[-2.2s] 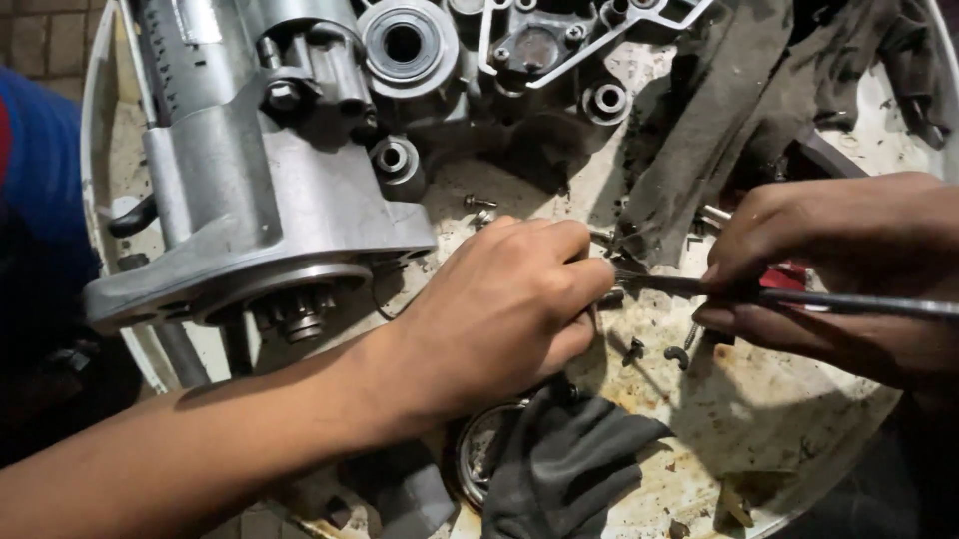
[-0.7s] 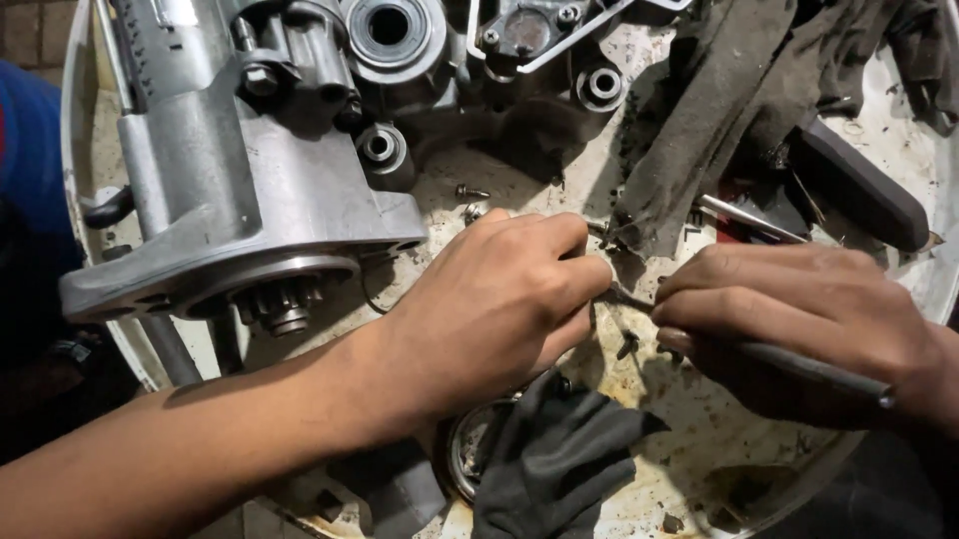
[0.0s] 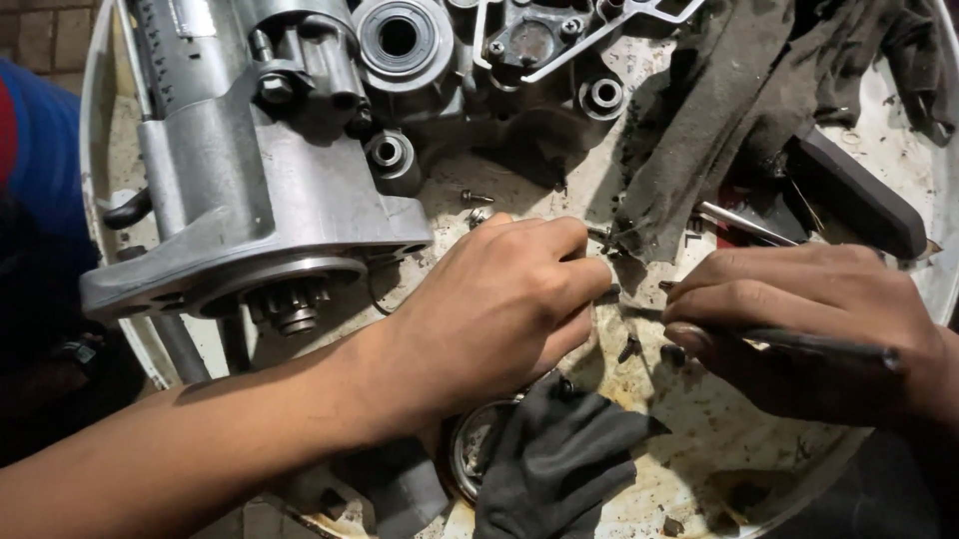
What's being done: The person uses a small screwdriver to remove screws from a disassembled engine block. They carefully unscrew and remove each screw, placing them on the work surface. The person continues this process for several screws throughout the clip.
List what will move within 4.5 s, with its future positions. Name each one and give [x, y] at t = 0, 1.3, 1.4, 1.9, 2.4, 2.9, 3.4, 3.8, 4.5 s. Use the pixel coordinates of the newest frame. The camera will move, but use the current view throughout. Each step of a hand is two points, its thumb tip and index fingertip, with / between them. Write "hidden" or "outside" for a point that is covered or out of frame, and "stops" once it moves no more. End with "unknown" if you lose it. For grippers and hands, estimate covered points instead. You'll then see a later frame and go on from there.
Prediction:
thin metal screwdriver: [758, 334] [772, 347] [755, 349] [737, 368] [741, 400] [758, 388] [763, 391] [752, 392] [779, 367]
left hand: [597, 308]/[562, 302] [591, 307]/[564, 295] [586, 303]/[563, 298] [573, 284]/[559, 302] [571, 287]/[552, 310] [573, 290]/[561, 311] [561, 288]/[560, 309] [559, 281]/[561, 308] [553, 284]/[565, 299]
right hand: [669, 335]/[670, 323] [697, 362]/[654, 307] [688, 354]/[668, 301] [693, 357]/[653, 313] [719, 421]/[666, 366] [722, 388]/[670, 330] [696, 388]/[669, 338] [719, 377]/[668, 335] [688, 365]/[689, 334]

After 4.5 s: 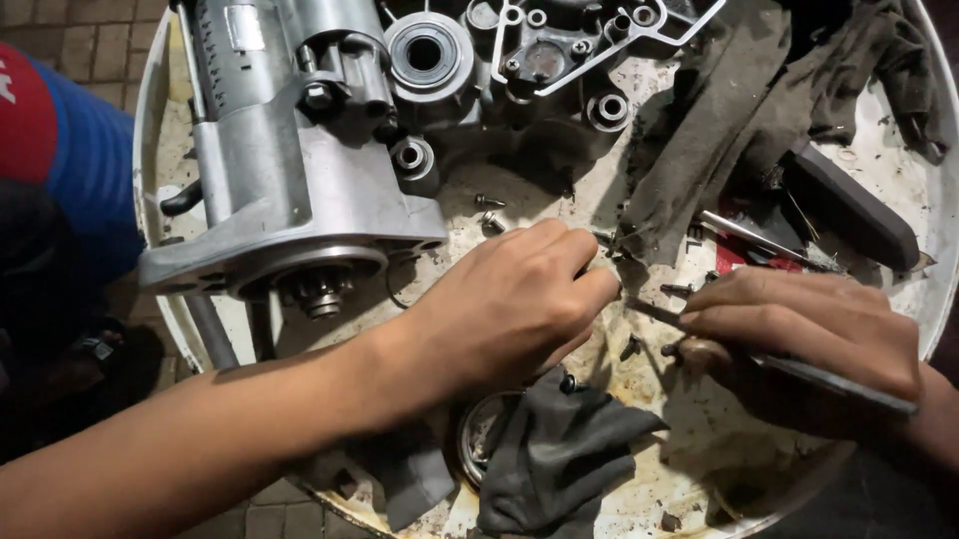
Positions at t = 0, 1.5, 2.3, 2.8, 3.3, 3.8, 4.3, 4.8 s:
thin metal screwdriver: [767, 358] [752, 366] [761, 358] [745, 367] [784, 327] [749, 390] [728, 385] [741, 397]
left hand: [560, 281]/[571, 296] [598, 299]/[575, 298] [594, 290]/[574, 290] [578, 278]/[573, 290] [556, 266]/[564, 279] [581, 284]/[571, 281] [573, 280]/[580, 282] [573, 289]/[580, 285]
right hand: [683, 356]/[685, 328] [689, 360]/[671, 330] [711, 349]/[664, 301] [678, 352]/[663, 328] [700, 311]/[698, 300] [754, 428]/[693, 331] [696, 389]/[663, 334] [726, 414]/[671, 358]

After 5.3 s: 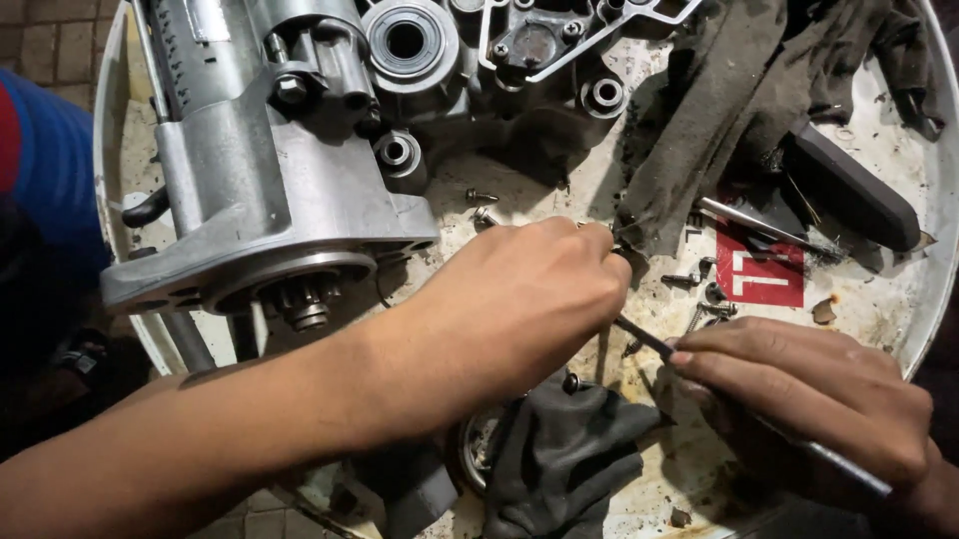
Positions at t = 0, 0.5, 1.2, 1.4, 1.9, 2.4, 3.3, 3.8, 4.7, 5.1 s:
thin metal screwdriver: [752, 407] [757, 401] [750, 401] [745, 395] [756, 403] [766, 399] [745, 396] [770, 408] [740, 292] [715, 252]
left hand: [578, 288]/[584, 290] [573, 286]/[584, 288] [547, 284]/[579, 292] [555, 287]/[581, 292] [566, 287]/[583, 293] [560, 289]/[577, 291] [566, 289]/[568, 304] [562, 286]/[563, 305] [534, 249]/[508, 284] [528, 288]/[504, 280]
right hand: [714, 417]/[678, 367] [766, 427]/[677, 357] [718, 417]/[668, 370] [714, 405]/[672, 351] [733, 425]/[672, 372] [716, 409]/[678, 359] [693, 400]/[670, 366] [702, 393]/[705, 373] [629, 281]/[655, 277] [608, 251]/[614, 252]

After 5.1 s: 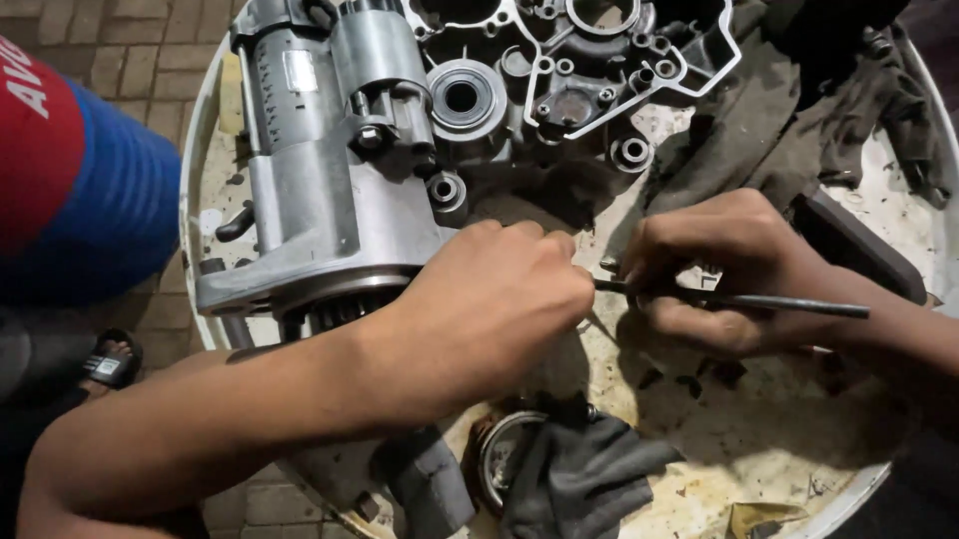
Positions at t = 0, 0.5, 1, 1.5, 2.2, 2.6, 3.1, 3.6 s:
thin metal screwdriver: [730, 298] [715, 328] [710, 344] [707, 356] [714, 347] [713, 352] [712, 348] [728, 310]
left hand: [556, 318]/[534, 309] [542, 295]/[533, 305] [536, 292]/[526, 310] [542, 308]/[534, 307] [539, 306]/[537, 305] [535, 296]/[534, 307] [542, 309]/[537, 302] [545, 289]/[550, 295]
right hand: [633, 290]/[639, 291] [619, 310]/[637, 317] [619, 324]/[635, 325] [613, 329]/[654, 334] [614, 304]/[647, 318] [615, 329]/[632, 324] [617, 329]/[637, 318] [621, 296]/[650, 305]

